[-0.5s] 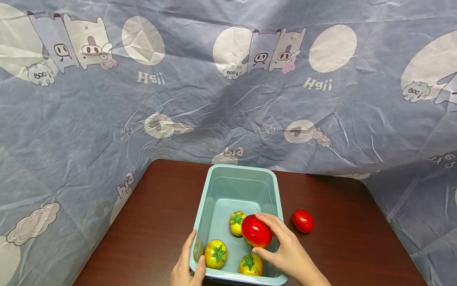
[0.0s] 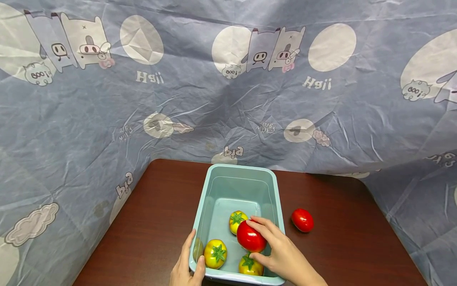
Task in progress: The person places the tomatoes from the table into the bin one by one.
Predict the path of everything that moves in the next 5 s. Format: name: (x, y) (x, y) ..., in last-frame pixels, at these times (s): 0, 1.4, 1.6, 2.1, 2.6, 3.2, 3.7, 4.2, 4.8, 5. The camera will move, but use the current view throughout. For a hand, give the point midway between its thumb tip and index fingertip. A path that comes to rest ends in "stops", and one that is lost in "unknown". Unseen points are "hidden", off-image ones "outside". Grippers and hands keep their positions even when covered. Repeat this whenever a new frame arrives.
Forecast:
red tomato: (251, 236) (225, 230) stops
right hand: (254, 241) (280, 222) (294, 219) (307, 223) (307, 223) (307, 222) (306, 222) (304, 221) stops

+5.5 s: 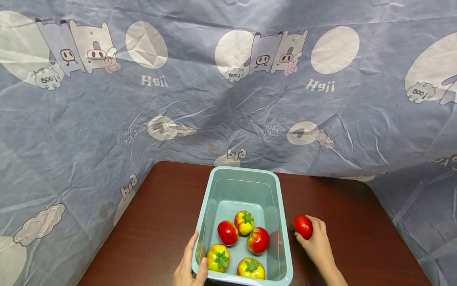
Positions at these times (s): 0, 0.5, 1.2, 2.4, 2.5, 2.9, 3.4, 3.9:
red and yellow tomato: (303, 226) (302, 222) (306, 218) (288, 214) (285, 215) (271, 222) (254, 234) (240, 246)
right hand: (308, 226) (309, 219) (314, 215) (296, 214) (293, 214) (277, 222) (256, 238) (253, 243)

